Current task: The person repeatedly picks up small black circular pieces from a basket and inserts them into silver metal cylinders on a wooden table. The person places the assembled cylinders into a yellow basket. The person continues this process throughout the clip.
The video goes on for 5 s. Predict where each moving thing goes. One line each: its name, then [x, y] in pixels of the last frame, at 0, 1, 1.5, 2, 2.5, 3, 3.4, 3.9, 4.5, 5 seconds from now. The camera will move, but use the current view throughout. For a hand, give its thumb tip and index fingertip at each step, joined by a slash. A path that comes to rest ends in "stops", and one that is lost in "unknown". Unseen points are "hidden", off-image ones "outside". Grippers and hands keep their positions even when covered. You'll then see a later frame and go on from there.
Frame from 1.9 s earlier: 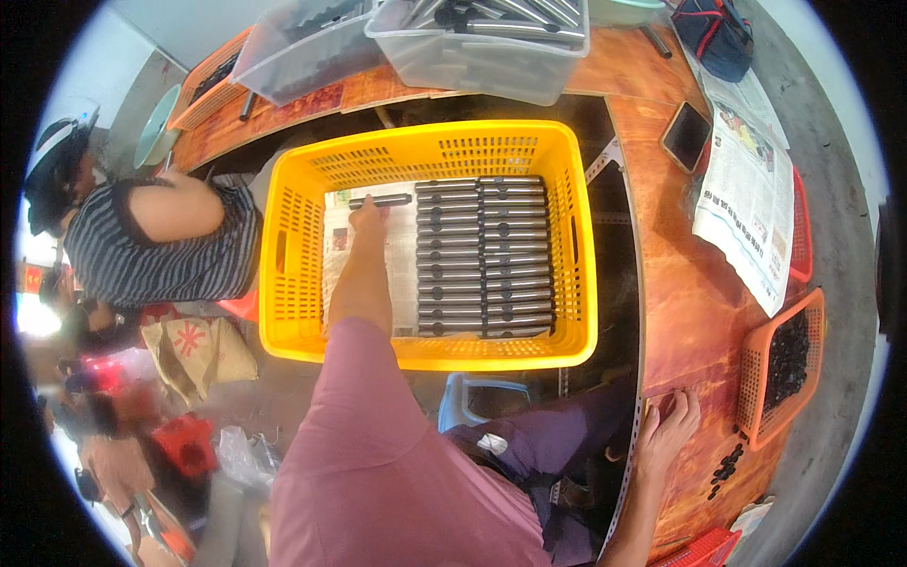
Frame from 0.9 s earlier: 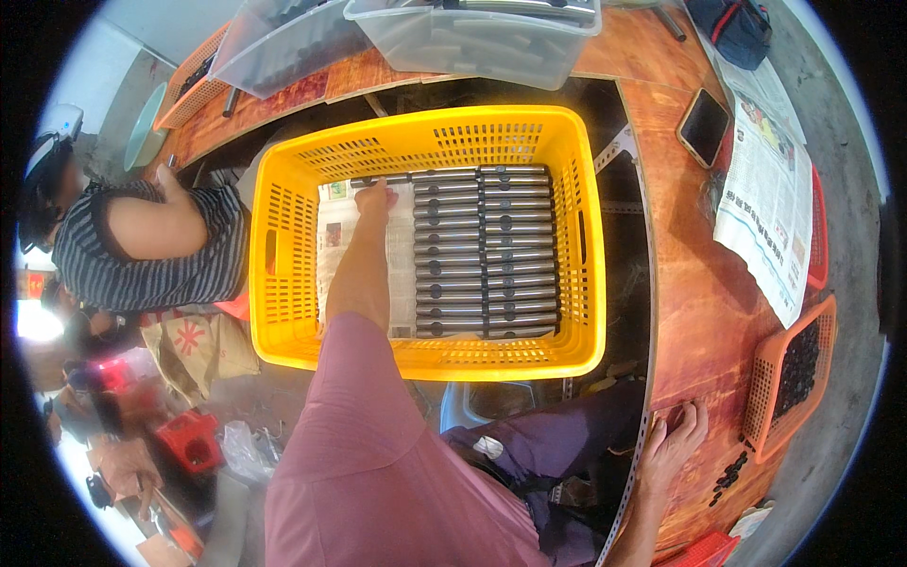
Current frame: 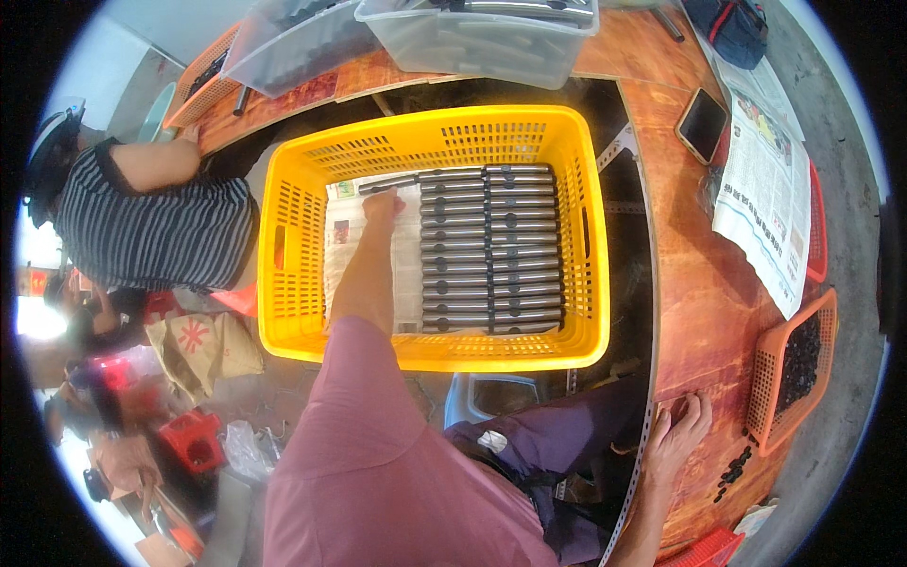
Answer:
silver metal cylinder with black ends: hidden outside outside outside [696, 513] [698, 501] stops
small black oval cap: hidden [716, 497] [716, 497] [716, 497] [716, 497] [716, 497] [715, 492] [687, 501] stops
left hand: [395, 187]/[395, 194] [645, 335]/[654, 321] [679, 476]/[682, 473] [678, 486]/[684, 479] [694, 498]/[701, 485] [699, 485]/[705, 475] stops
right hand: [669, 410]/[692, 395] [669, 468]/[684, 466] outside outside [670, 507]/[676, 487] [690, 506]/[694, 502] [712, 492]/[716, 490] [697, 506]/[701, 502] [692, 499]/[692, 496] [689, 505]/[693, 505]

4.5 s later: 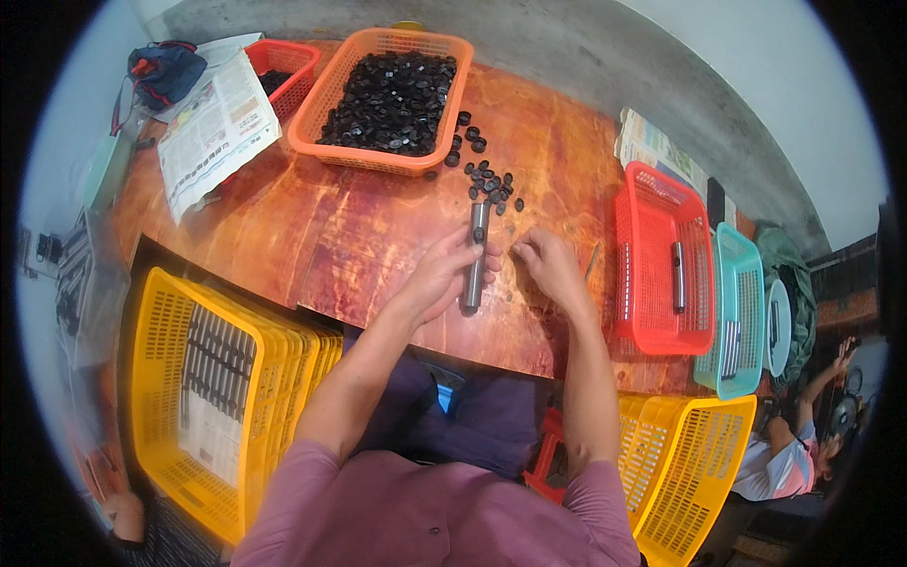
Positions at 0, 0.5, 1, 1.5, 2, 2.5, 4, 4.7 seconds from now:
silver metal cylinder with black ends: [475, 257] [475, 256] [481, 261] [482, 264] [471, 275] [477, 275] stops
small black oval cap: [513, 252] [524, 249] [526, 248] [491, 247] hidden hidden hidden hidden
left hand: [480, 244]/[489, 231] [478, 245]/[487, 231] [484, 254]/[495, 234] [490, 261]/[501, 230] [475, 241]/[495, 250] [478, 234]/[491, 256] [483, 279]/[496, 251] [482, 279]/[493, 258]
right hand: [520, 248]/[522, 245] [530, 251]/[538, 243] [526, 252]/[535, 241] [497, 255]/[500, 240] [509, 256]/[514, 238] [501, 270]/[502, 261] [520, 255]/[517, 248] [515, 266]/[513, 259]

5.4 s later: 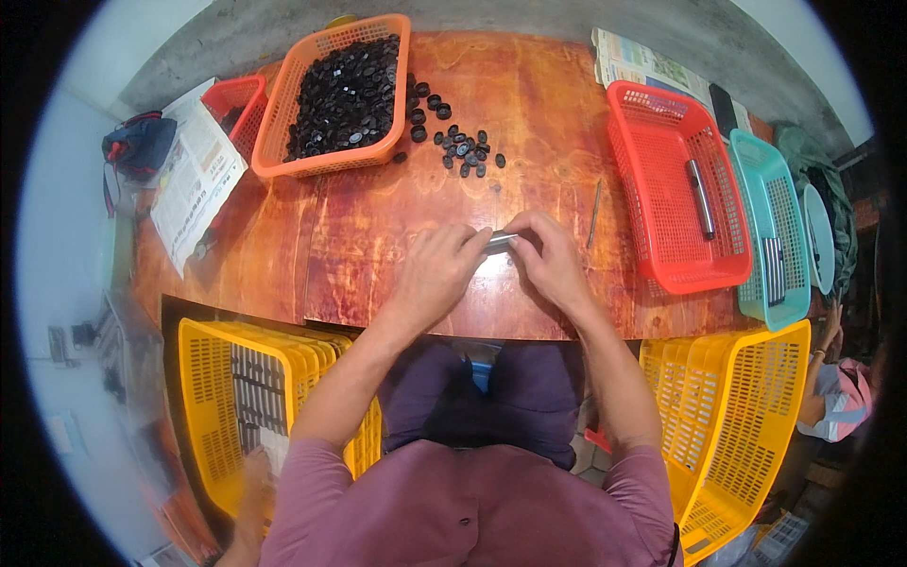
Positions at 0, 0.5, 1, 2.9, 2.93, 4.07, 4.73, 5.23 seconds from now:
silver metal cylinder with black ends: [472, 247] [477, 249] [479, 255] [435, 249] [434, 249] [451, 251] [446, 252] [452, 248]
left hand: [479, 257]/[485, 235] [485, 257]/[486, 237] [479, 267]/[480, 244] [430, 212]/[453, 224] [431, 212]/[453, 224] [446, 215]/[471, 221] [447, 216]/[464, 233] [449, 211]/[469, 223]
right hand: [514, 239]/[513, 234] [494, 193]/[501, 193] [492, 202]/[500, 203] [508, 186]/[510, 198] [508, 186]/[510, 198] [502, 189]/[508, 200] stops

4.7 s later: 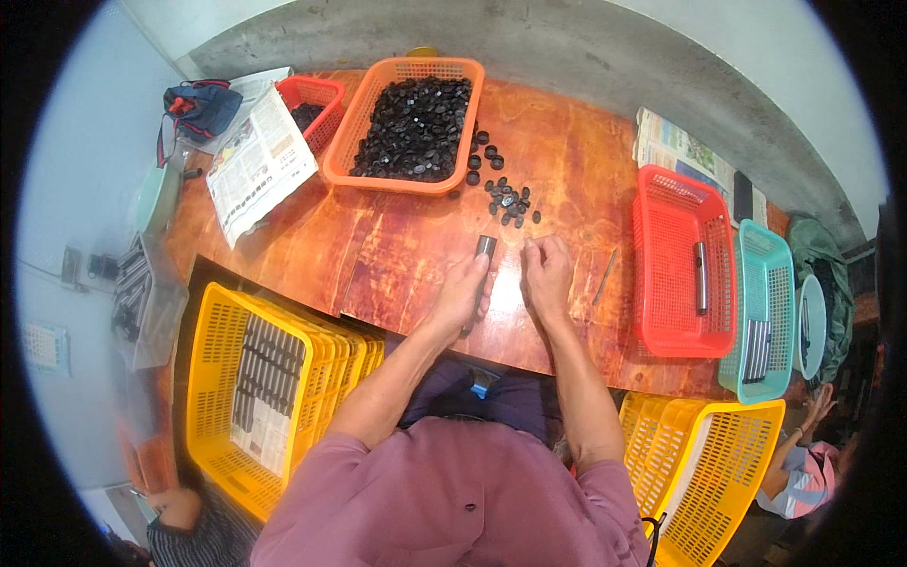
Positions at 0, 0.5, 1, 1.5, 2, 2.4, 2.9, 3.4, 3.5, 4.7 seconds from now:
silver metal cylinder with black ends: [476, 283] [482, 281] [480, 282] [492, 273] [496, 279] [489, 277] [491, 279] stops
small black oval cap: hidden hidden hidden [506, 256] [511, 260] [533, 251] [526, 232] stops
small black oval cap: [536, 217] [536, 217] [536, 217] [536, 217] [536, 217] [536, 217] [539, 216] [542, 244] [555, 242] [496, 264]
left hand: [484, 254]/[494, 271] [487, 251]/[500, 263] [486, 253]/[499, 266] [491, 259]/[497, 250] [498, 267]/[505, 254] [482, 259]/[497, 261] [484, 260]/[501, 260] [484, 261]/[504, 261] stops
right hand: [531, 241]/[534, 251] [531, 243]/[534, 250] [531, 243]/[533, 249] [512, 257]/[512, 252] [513, 261]/[514, 257] [536, 253]/[540, 243] [543, 220]/[542, 212] [546, 241]/[555, 240] [563, 231]/[569, 227] [504, 272]/[505, 256]

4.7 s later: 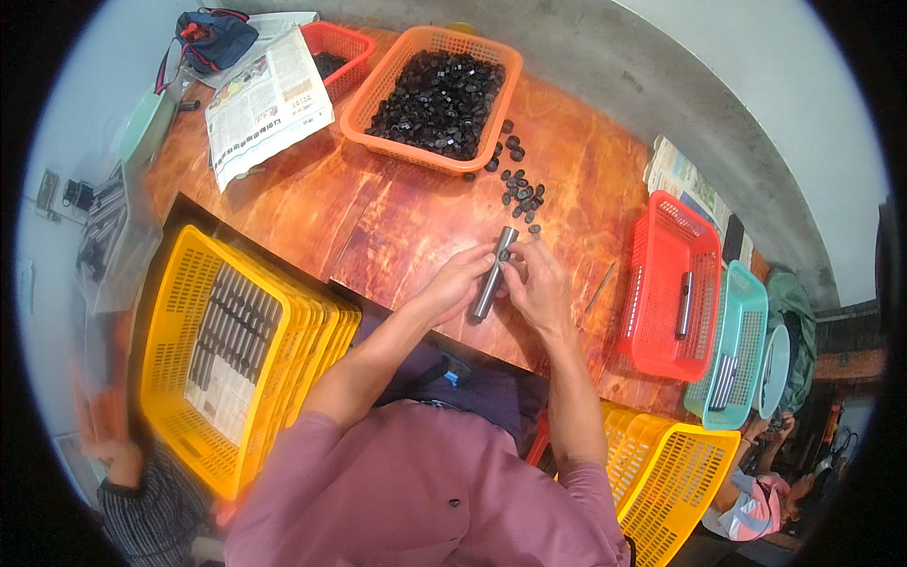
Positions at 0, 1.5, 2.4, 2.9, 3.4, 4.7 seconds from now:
silver metal cylinder with black ends: [493, 274] [497, 294] [498, 278] [499, 281] [498, 284] [497, 270]
left hand: [490, 251]/[508, 247] [509, 286]/[514, 288] [503, 290]/[513, 268] [506, 291]/[513, 272] [504, 295]/[510, 276] [505, 281]/[508, 263]
right hand: [507, 264]/[512, 249] [531, 263]/[539, 247] [531, 288]/[532, 271] [527, 252]/[533, 257] [523, 239]/[531, 243] [555, 233]/[545, 241]

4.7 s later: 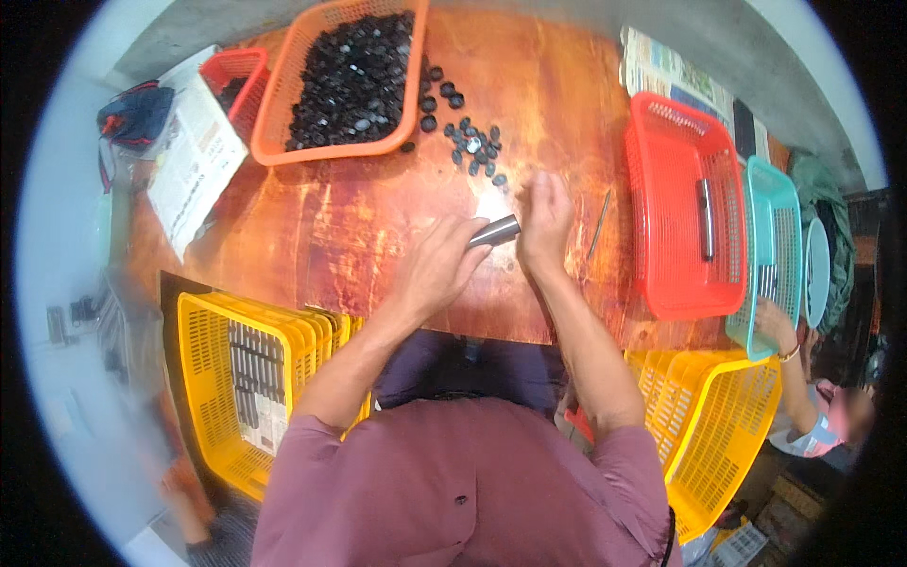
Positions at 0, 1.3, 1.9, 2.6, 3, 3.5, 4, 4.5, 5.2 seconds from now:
silver metal cylinder with black ends: [472, 241] [474, 311] [486, 354] [428, 295] [248, 394] [276, 409] [275, 403] stops
left hand: [485, 251]/[483, 230] [510, 305]/[506, 313] [524, 368]/[495, 377] [400, 334]/[389, 309] [242, 395]/[248, 393] [271, 409]/[276, 418] [267, 411]/[270, 422] [265, 410]/[273, 414] [260, 411]/[271, 418]
right hand: [531, 178]/[523, 189] [472, 322]/[476, 281] [471, 356]/[476, 325] [462, 328]/[461, 289] [428, 284]/[427, 273] [420, 261]/[422, 254] [420, 259]/[422, 252] [423, 256]/[426, 250] [426, 256]/[427, 249]

